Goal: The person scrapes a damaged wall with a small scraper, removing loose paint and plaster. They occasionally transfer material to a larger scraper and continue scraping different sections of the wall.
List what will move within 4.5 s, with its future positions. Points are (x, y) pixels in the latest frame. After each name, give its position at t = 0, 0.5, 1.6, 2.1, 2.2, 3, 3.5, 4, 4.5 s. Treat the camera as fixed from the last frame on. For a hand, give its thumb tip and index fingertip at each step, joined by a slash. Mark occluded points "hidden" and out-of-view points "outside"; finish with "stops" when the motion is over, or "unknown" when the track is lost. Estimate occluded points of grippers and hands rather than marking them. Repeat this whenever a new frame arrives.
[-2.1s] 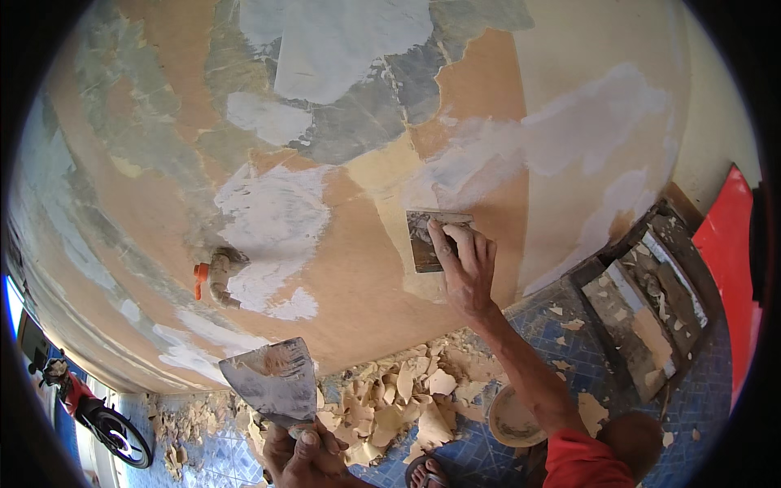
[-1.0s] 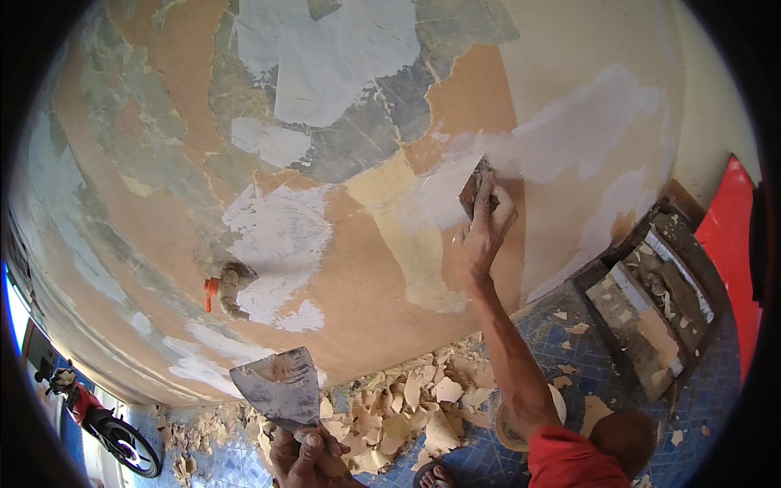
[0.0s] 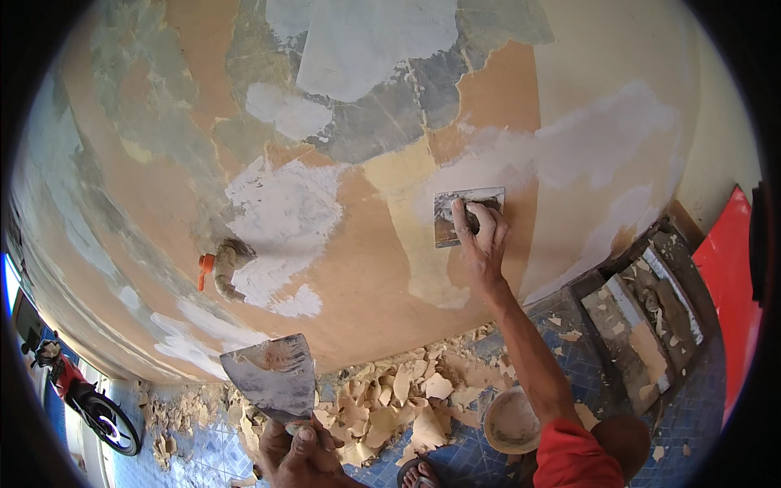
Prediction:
wide putty knife with handle: (276, 383) (289, 386) (291, 369) (272, 380) (266, 384) (253, 384) (259, 379) (258, 377) (248, 382)
small rectangular metal scraper: (467, 216) (489, 196) (479, 332) (458, 310) (448, 306) (467, 317) (382, 335) (414, 340) (409, 345)
left hand: (306, 425)/(310, 415) (316, 428)/(316, 418) (313, 412)/(317, 406) (298, 425)/(293, 413) (291, 432)/(287, 416) (281, 433)/(277, 418) (280, 424)/(278, 413) (280, 426)/(282, 418) (269, 427)/(272, 417)
right hand: (464, 229)/(455, 202) (489, 204)/(473, 181) (483, 336)/(486, 323) (444, 317)/(456, 308) (432, 314)/(450, 301) (462, 323)/(460, 326) (379, 351)/(386, 343) (411, 350)/(411, 345) (409, 349)/(405, 351)

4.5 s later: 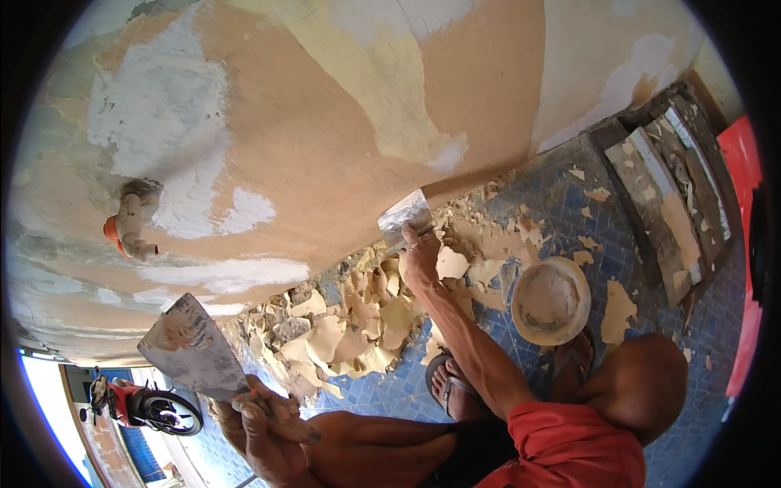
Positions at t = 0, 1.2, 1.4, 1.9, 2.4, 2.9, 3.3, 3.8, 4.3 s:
wide putty knife with handle: (200, 354) (200, 352) (203, 354) (216, 349) (267, 305) (347, 266) (297, 281) (304, 298) (265, 308)
small rectangular metal scraper: (405, 220) (405, 198) (453, 201) (490, 169) (519, 109) (394, 262) (471, 206) (459, 166) (422, 125)
left hand: (240, 403)/(243, 386) (246, 406)/(249, 390) (248, 407)/(249, 387) (267, 408)/(266, 387) (300, 364)/(307, 353) (341, 333)/(325, 294) (307, 336)/(288, 301) (313, 355)/(299, 326) (290, 358)/(280, 343)
right hand: (407, 225)/(403, 228) (391, 219)/(404, 199) (448, 205)/(446, 205) (488, 174)/(485, 180) (535, 117)/(527, 105) (417, 252)/(399, 239) (480, 199)/(474, 185) (457, 161)/(455, 153) (386, 139)/(417, 124)

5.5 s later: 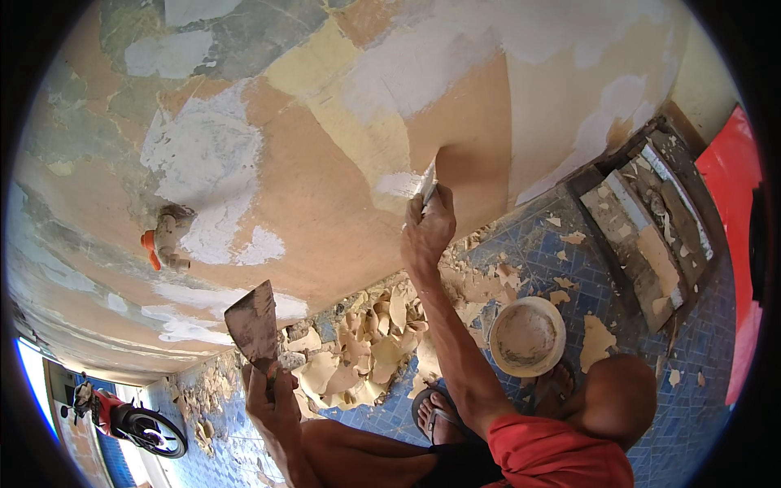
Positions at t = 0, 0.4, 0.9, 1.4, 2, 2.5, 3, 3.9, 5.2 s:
wide putty knife with handle: (256, 329) (240, 330) (240, 342) (242, 337) (241, 350) (235, 351) (276, 324) (297, 346) (257, 321)
small rectangular metal scraper: (428, 182) (391, 214) (425, 222) (387, 264) (407, 230) (335, 242) (419, 238) (336, 308) (458, 237)
left hand: (279, 373)/(279, 369) (270, 371)/(269, 369) (270, 386)/(264, 374) (270, 377)/(263, 363) (269, 394)/(265, 382) (265, 391)/(262, 381) (291, 375)/(287, 361) (280, 371)/(301, 390) (255, 363)/(260, 355)
right hand: (410, 199)/(419, 178) (383, 239)/(391, 214) (409, 228)/(419, 219) (381, 273)/(382, 270) (397, 230)/(399, 227) (333, 261)/(340, 230) (414, 234)/(414, 234) (342, 318)/(318, 305) (448, 250)/(448, 247)

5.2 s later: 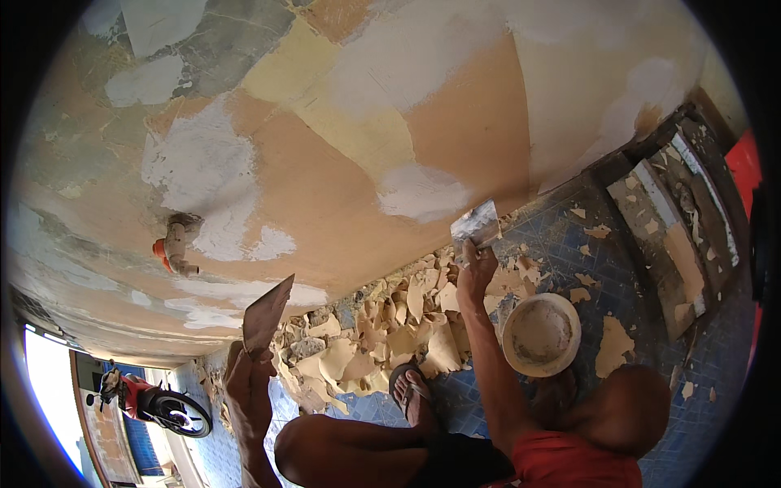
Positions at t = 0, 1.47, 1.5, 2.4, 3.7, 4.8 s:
wide putty knife with handle: (265, 320) (265, 305) (265, 304) (254, 304) (241, 314) (230, 329)
small rectangular metal scraper: (476, 228) (364, 208) (357, 214) (383, 238) (376, 205) (436, 214)
left hand: (262, 360)/(268, 352) (259, 338)/(278, 341) (258, 337)/(277, 339) (250, 340)/(268, 329) (239, 349)/(261, 344) (242, 361)/(250, 358)
right hand: (465, 242)/(465, 238) (366, 225)/(382, 203) (362, 230)/(369, 208) (392, 257)/(389, 232) (371, 225)/(389, 196) (452, 222)/(431, 207)

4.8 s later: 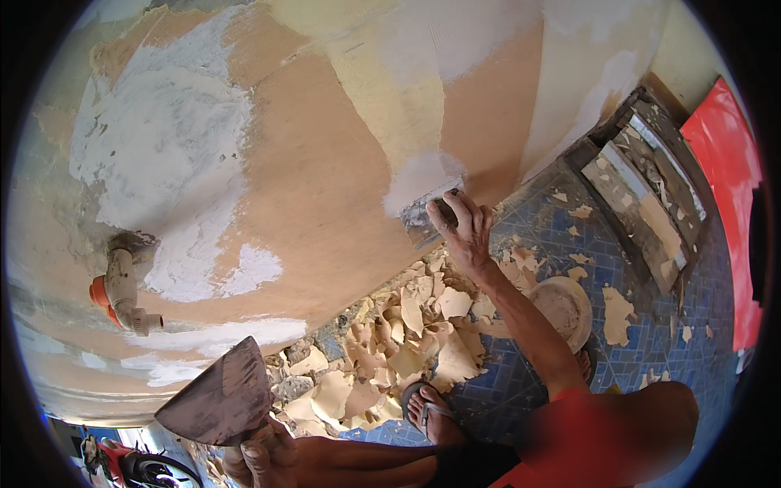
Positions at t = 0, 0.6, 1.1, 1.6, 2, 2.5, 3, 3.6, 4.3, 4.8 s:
wide putty knife with handle: (225, 400) (224, 400) (223, 398) (220, 406) (237, 392) (234, 404) (243, 393) (269, 358) (341, 365) (344, 320)
small rectangular metal scraper: (432, 213) (485, 211) (376, 260) (455, 212) (436, 251) (436, 203) (403, 250) (379, 256) (406, 346) (435, 261)
left hand: (255, 442)/(264, 434) (252, 445)/(267, 438) (250, 443)/(272, 442) (250, 449)/(267, 445) (259, 442)/(287, 433) (262, 451)/(273, 430) (265, 434)/(268, 412) (270, 408)/(300, 403) (331, 390)/(353, 399) (348, 370)/(337, 332)
right hand: (448, 221)/(429, 206) (475, 223)/(476, 213) (387, 272)/(377, 248) (441, 230)/(455, 210) (426, 263)/(429, 255) (409, 224)/(431, 201) (398, 271)/(404, 246) (377, 276)/(370, 267) (410, 358)/(379, 346) (444, 273)/(435, 265)

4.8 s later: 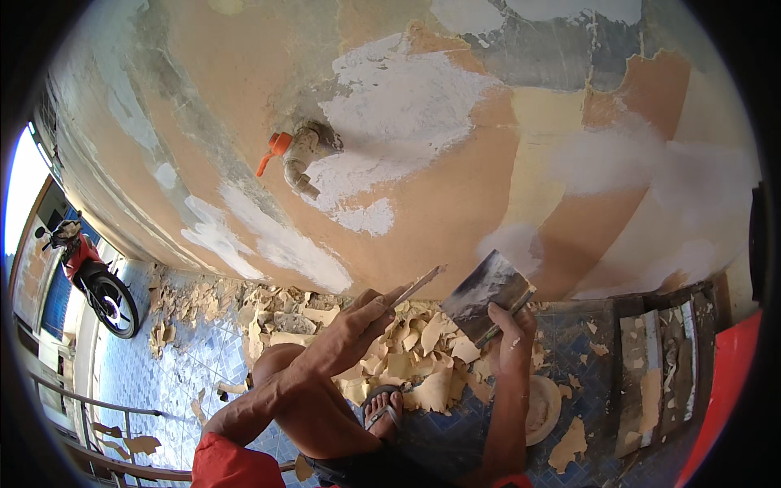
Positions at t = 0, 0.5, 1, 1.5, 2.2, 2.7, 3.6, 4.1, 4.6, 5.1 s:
wide putty knife with handle: (412, 289) (383, 284) (346, 297) (337, 288) (341, 289) (345, 291) (344, 295) (368, 297) (459, 341) (527, 353)
small rectangular metal scraper: (488, 298) (559, 272) (455, 198) (469, 213) (448, 246) (450, 248) (493, 217) (416, 318) (589, 337) (574, 411)
left hand: (387, 323)/(402, 294) (346, 318)/(370, 284) (320, 325)/(331, 303) (311, 312)/(322, 303) (310, 312)/(323, 304) (315, 316)/(327, 307) (310, 329)/(326, 298) (333, 325)/(349, 302) (434, 342)/(423, 347) (513, 378)/(511, 365)
right hand: (488, 309)/(486, 300) (543, 288)/(547, 277) (446, 222)/(477, 196) (463, 241)/(489, 206) (446, 267)/(465, 236) (447, 271)/(463, 237) (499, 227)/(499, 202) (431, 332)/(422, 307) (591, 348)/(596, 343) (573, 416)/(571, 418)

